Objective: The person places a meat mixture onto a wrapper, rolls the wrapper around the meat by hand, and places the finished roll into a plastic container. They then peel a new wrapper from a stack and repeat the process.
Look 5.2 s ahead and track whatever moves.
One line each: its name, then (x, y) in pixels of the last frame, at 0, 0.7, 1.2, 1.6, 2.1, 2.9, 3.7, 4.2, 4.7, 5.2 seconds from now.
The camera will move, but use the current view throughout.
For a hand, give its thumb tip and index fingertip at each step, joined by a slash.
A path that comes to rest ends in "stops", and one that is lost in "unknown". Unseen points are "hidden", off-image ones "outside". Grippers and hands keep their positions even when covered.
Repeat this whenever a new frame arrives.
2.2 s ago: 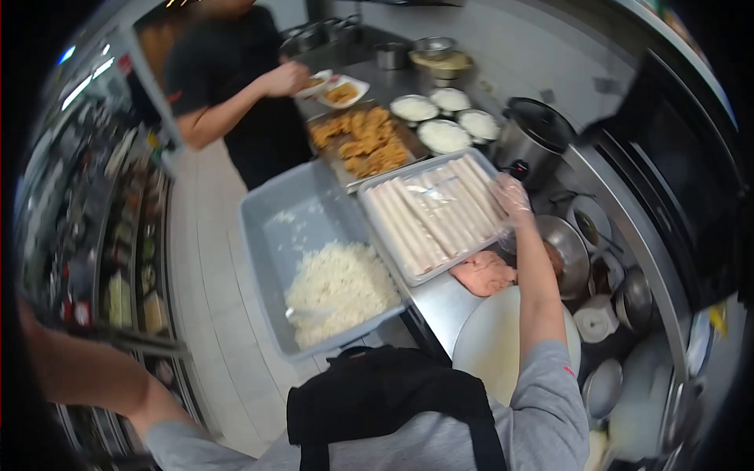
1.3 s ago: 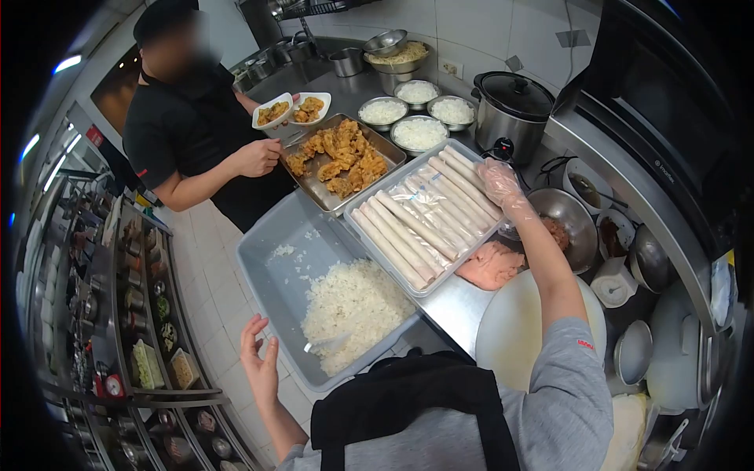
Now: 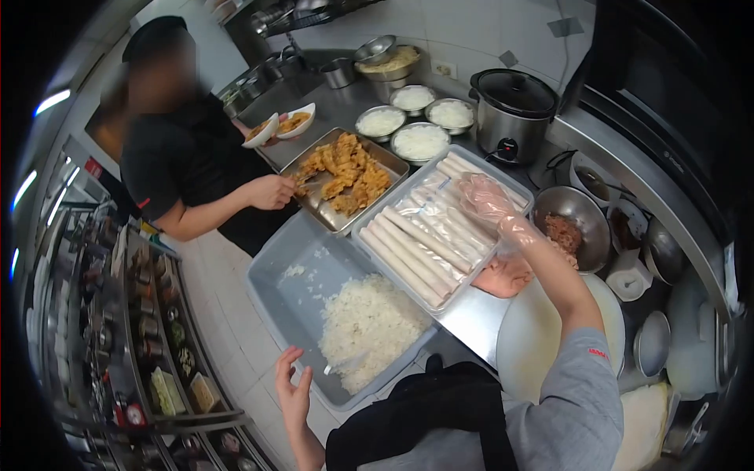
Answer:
thin round spring roll wrapper: hidden (632, 436) (632, 436) (632, 436) (632, 436) (640, 432) (642, 434) (642, 431) (644, 452) (685, 418)
left hand: (309, 369)/(299, 353) (405, 221)/(406, 212) (409, 226)/(408, 219) (427, 245)/(421, 227) (422, 242)/(410, 218) (589, 454)/(598, 440) (611, 442)/(611, 441) (626, 434)/(629, 422) (616, 417)/(618, 401) (604, 452)/(620, 436)
right hand: (463, 204)/(460, 189) (442, 261)/(436, 246) (439, 262)/(445, 254) (476, 238)/(469, 231) (589, 380)/(585, 383) (610, 459)/(621, 447) (618, 444)/(623, 437) (640, 437)/(637, 438) (659, 458)/(667, 451) (680, 433)/(688, 426)

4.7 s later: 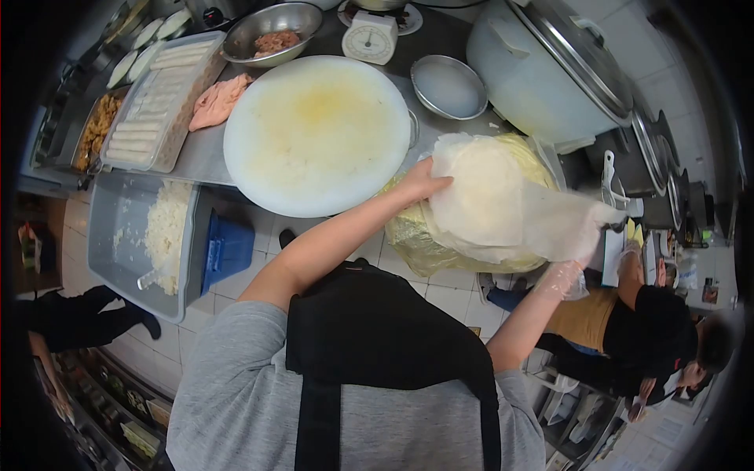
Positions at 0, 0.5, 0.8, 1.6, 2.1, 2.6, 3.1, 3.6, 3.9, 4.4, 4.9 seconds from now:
thin round spring roll wrapper: (544, 219) (584, 172) (648, 173) (275, 126) (313, 150) (313, 117) (314, 137) stops
left hand: (449, 180)/(445, 163) (465, 228)/(478, 202) (472, 209)/(482, 186) (232, 106)/(257, 87) (249, 154)/(245, 123) (239, 157)/(247, 138) (244, 163)/(242, 148) (228, 79)/(225, 74) (242, 61)/(231, 51) stops
right hand: (575, 221)/(582, 211) (590, 189)/(596, 180) (626, 168)/(633, 160) (315, 114)/(326, 94) (362, 148)/(381, 128) (381, 131)/(393, 109) (376, 148)/(388, 135) (351, 81)/(356, 71) (272, 34)/(278, 33) (246, 42)/(254, 40) (266, 38)/(279, 41)

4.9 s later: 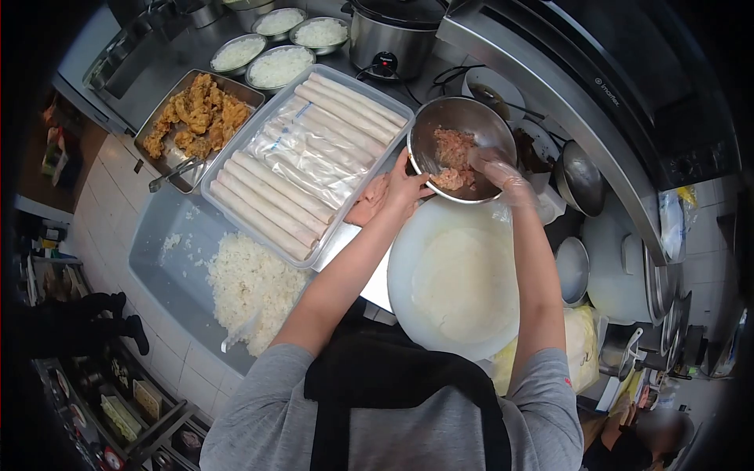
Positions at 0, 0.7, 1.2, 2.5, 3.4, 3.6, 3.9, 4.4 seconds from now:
portion of ground meat: (449, 179) (455, 181) (462, 183) (541, 149) (578, 192) (578, 192) (578, 192) (568, 174)
left hand: (429, 177)/(412, 146) (433, 173)/(416, 141) (432, 174)/(416, 140) (435, 168)/(419, 140) (377, 242)/(368, 215) (378, 242)/(365, 215) stops
right hand: (463, 160)/(464, 161) (445, 178)/(447, 181) (452, 178)/(456, 179) (562, 150)/(554, 135) (592, 172)/(591, 171) (598, 171)/(596, 174) (593, 170)/(595, 174) (565, 171)/(564, 155)

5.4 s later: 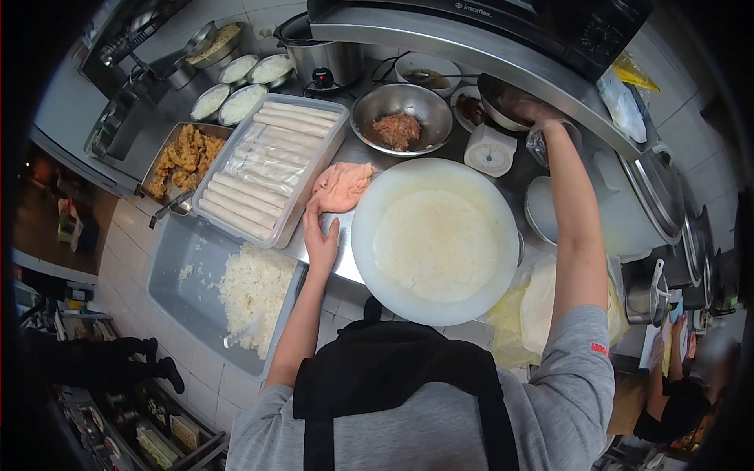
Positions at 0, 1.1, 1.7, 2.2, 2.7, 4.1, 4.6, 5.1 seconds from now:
small steel bowl: (512, 101) (490, 224) (518, 148) (524, 107) stops
portion of ground meat: (512, 107) (552, 169) (571, 322) (571, 328) (455, 247) (444, 255) (433, 250) (432, 248)
left hand: (335, 221)/(318, 202) (464, 191)/(455, 184) (479, 146)/(475, 138) (491, 99)/(480, 95) (412, 296)/(413, 279) (409, 306)/(419, 288) stops
right hand: (500, 99)/(506, 96) (562, 174)/(556, 155) (578, 329)/(580, 308) (580, 334)/(580, 311) (459, 258)/(459, 227) (445, 266)/(453, 249) (426, 258)/(430, 235) (434, 266)/(436, 235)

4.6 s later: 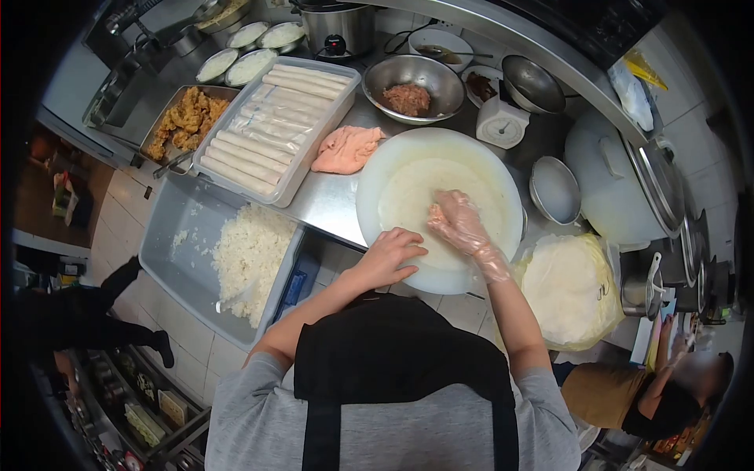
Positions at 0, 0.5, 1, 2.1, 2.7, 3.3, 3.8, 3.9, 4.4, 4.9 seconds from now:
portion of ground meat: (438, 217) (437, 215) (429, 208) (437, 213) (427, 208) (423, 208) (419, 206) stops
right hand: (432, 223)/(438, 201) (440, 233)/(442, 202) (423, 220)/(421, 195) (452, 202)/(454, 194) (422, 212)/(432, 208) (435, 242)/(432, 208) (427, 213)/(432, 193) (423, 215)/(431, 198) (408, 208)/(417, 200) (400, 198)/(408, 186)

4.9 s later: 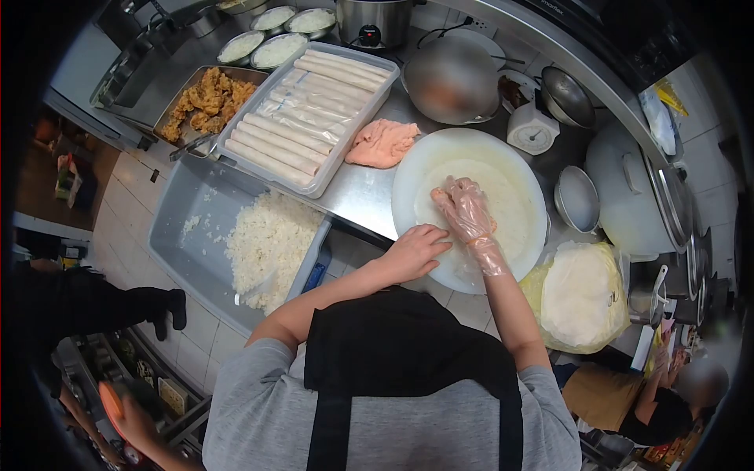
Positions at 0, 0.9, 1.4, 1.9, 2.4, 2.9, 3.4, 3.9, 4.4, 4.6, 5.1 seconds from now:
portion of ground meat: (454, 204) (454, 204) (454, 205) (460, 209) (459, 208) (461, 210) (464, 211) (464, 210) (465, 212) (464, 211) (469, 214)
left hand: (434, 265)/(450, 245) (433, 225)/(440, 171) (434, 225)/(439, 169) unknown
right hand: (438, 197)/(446, 186) (458, 224)/(469, 202) (463, 218)/(470, 205) (471, 231)/(483, 211) (475, 223)/(479, 208) (474, 230)/(482, 216) (482, 237)/(492, 220) (485, 231)/(489, 219) (489, 238)/(496, 223) (485, 233)/(491, 221) (493, 238)/(501, 222)

